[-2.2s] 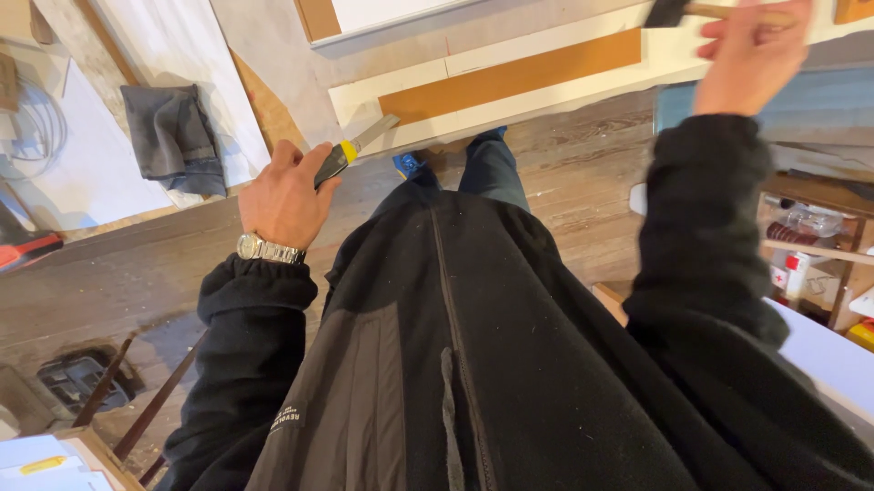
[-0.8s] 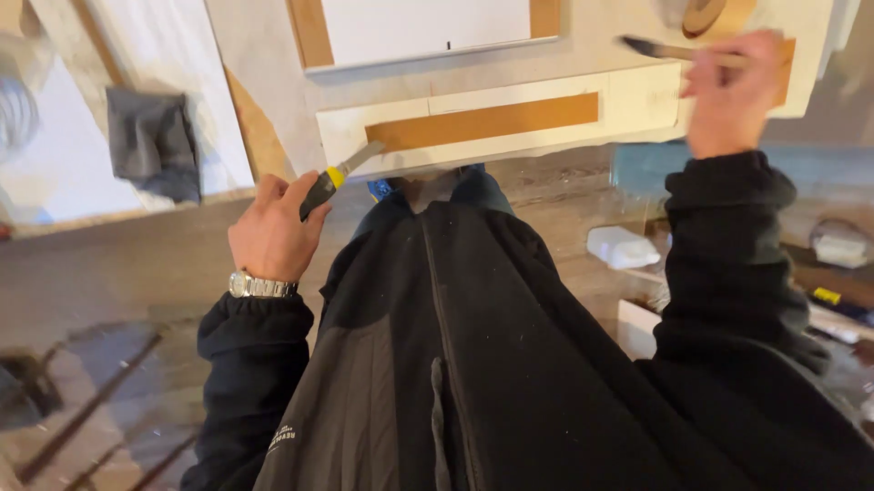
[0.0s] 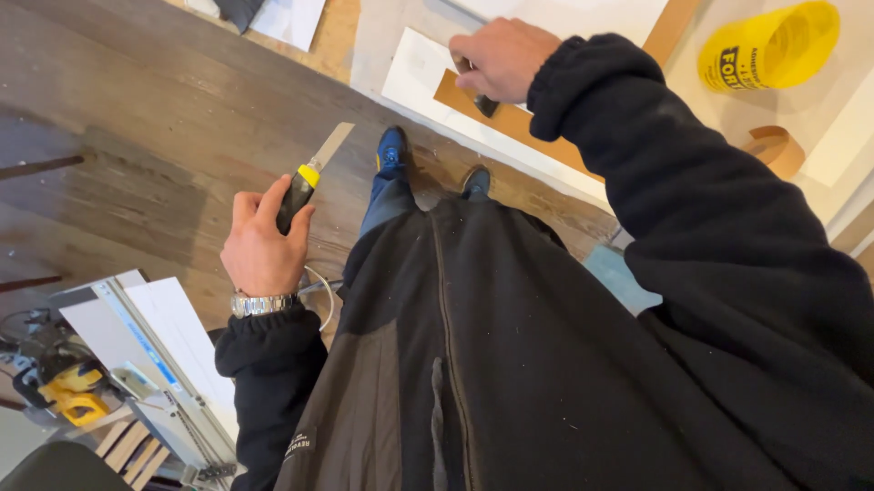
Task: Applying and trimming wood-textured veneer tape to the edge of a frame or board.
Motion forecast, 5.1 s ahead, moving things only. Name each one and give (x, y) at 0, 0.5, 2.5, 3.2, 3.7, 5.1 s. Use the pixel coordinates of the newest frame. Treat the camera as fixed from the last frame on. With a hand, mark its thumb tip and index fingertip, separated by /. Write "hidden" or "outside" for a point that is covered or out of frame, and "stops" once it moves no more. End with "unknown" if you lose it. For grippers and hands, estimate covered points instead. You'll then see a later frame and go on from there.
black and yellow utility knife: (303, 184) (310, 184) (292, 11) (251, 14) stops
wooden-handled glue brush: (472, 85) (413, 50) hidden (697, 206) stops
strip of brown veneer tape: (516, 124) (516, 124) (516, 124) (480, 217) (486, 227) (463, 130)
left hand: (310, 208)/(285, 177) (311, 207)/(289, 176) (317, 59)/(295, 24) (356, 167)/(372, 166) (383, 187)/(392, 189) (327, 53)/(309, 27)
right hand: (458, 79)/(470, 65) (403, 48)/(414, 42) (760, 204)/(769, 212) (580, 270)/(584, 263) (576, 271)/(581, 264) (580, 184)/(578, 185)

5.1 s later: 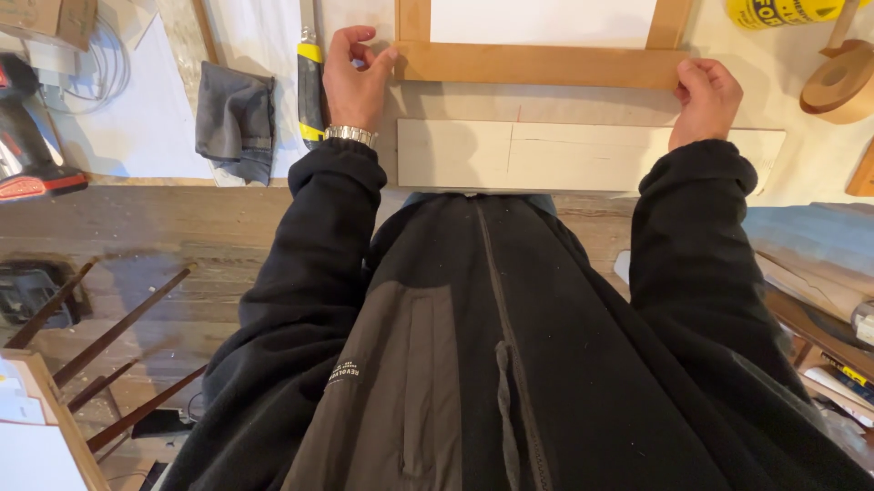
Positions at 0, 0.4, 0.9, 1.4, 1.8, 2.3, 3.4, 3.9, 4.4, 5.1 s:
strip of brown veneer tape: (541, 65) (539, 66) (539, 64) (541, 61) (539, 59) (539, 59) (542, 57) (558, 59) (575, 56) (579, 52)
left hand: (391, 52)/(370, 35) (394, 54)/(368, 35) (395, 53)/(369, 38) (397, 50)/(369, 39) (395, 49)/(368, 39) (393, 49)/(368, 40) (542, 160)/(540, 81) (549, 161)/(551, 88) (558, 159)/(560, 86) (602, 166)/(614, 94)
right hand: (686, 63)/(684, 67) (687, 65)/(684, 67) (687, 62)/(684, 65) (685, 58)/(683, 63) (682, 57)/(682, 62) (681, 56)/(681, 62) (680, 59)/(681, 61) (673, 65)/(679, 60) (673, 72)/(684, 61) (664, 72)/(673, 64)

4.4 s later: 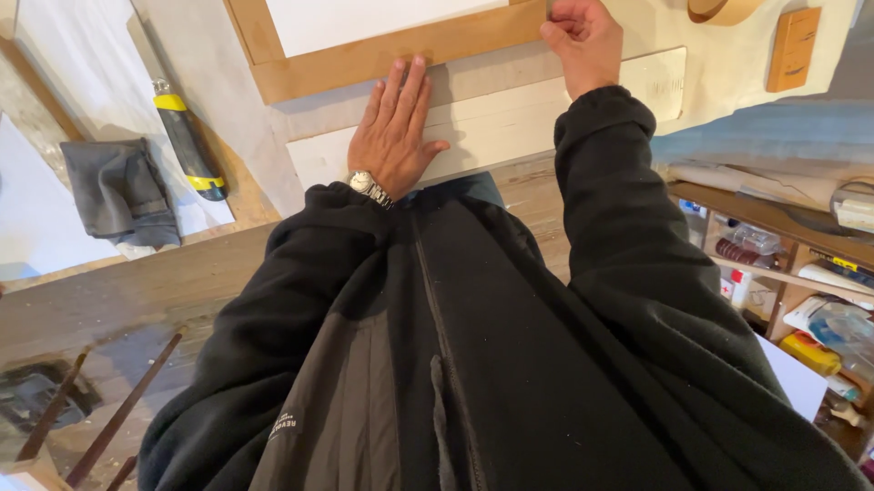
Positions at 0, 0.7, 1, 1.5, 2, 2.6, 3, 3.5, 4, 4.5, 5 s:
strip of brown veneer tape: (404, 50) (408, 44) (390, 48) (358, 58) (363, 47) stops
gray cloth: (120, 192) (120, 192) (120, 192) (120, 192) (120, 192) (120, 192) (120, 192) (124, 180) (186, 182) (447, 106) (515, 32)
left hand: (450, 148)/(424, 76) (499, 143)/(484, 68) (518, 142)/(505, 68) (457, 154)/(438, 169) (427, 169)/(402, 192) (335, 188)/(313, 215) (265, 196)/(246, 223) (116, 184)/(52, 174) (168, 193)/(151, 181) (262, 120)/(250, 100) outside
right hand: (547, 25)/(555, 10) (538, 27)/(545, 16) (523, 31)/(532, 27) (478, 22)/(506, 29) (495, 61)/(537, 45) (359, 81)/(388, 47) (248, 41)/(277, 18) (251, 77)/(269, 78) (178, 194)/(162, 102) (443, 102)/(461, 74) (522, 18)/(532, 10)

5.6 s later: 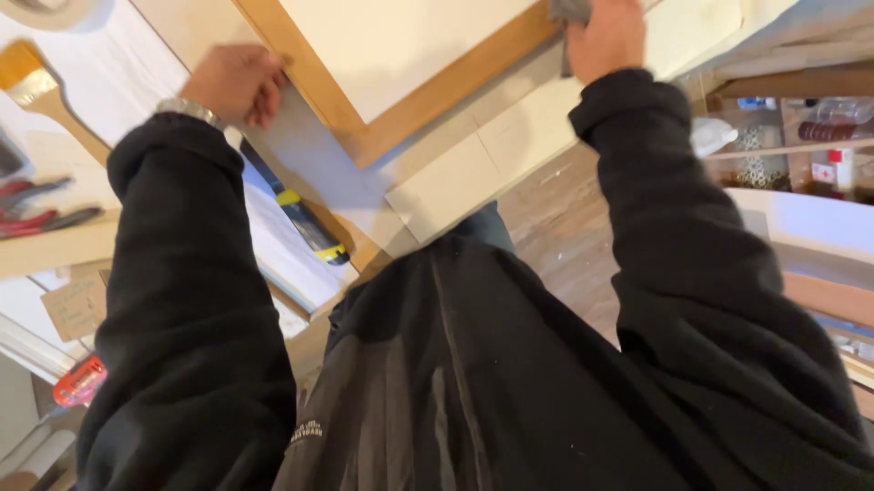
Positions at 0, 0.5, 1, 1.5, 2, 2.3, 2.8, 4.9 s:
gray cloth: (568, 19) (533, 4) (427, 96) (360, 151) (358, 145) (548, 18) (554, 7) outside
left hand: (272, 45)/(277, 79) (291, 68)/(294, 89) (303, 64)/(301, 87) (300, 65)/(299, 88) (293, 67)/(290, 89) (284, 71)/(279, 93) (267, 82)/(267, 101) (300, 105)/(297, 116)
right hand: (567, 24)/outside (539, 30)/outside (445, 113)/(429, 80) (374, 173)/(359, 142) (376, 166)/(361, 133) (533, 34)/(530, 11) (557, 5)/outside (808, 14)/outside

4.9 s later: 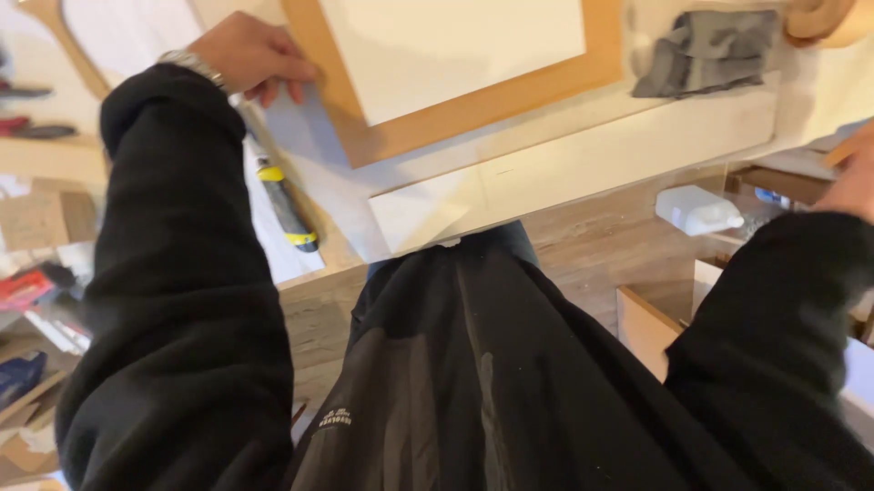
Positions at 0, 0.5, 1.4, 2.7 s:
small orange-brown wooden block: (847, 147) (490, 66) (366, 98) (344, 82)
left hand: (305, 67)/(300, 77) (311, 75)/(305, 83) (314, 71)/(317, 82) (313, 73)/(316, 78)
right hand: (801, 143)/(840, 113) (505, 87)/(490, 51) (385, 117)/(355, 82) (341, 81)/(352, 61)

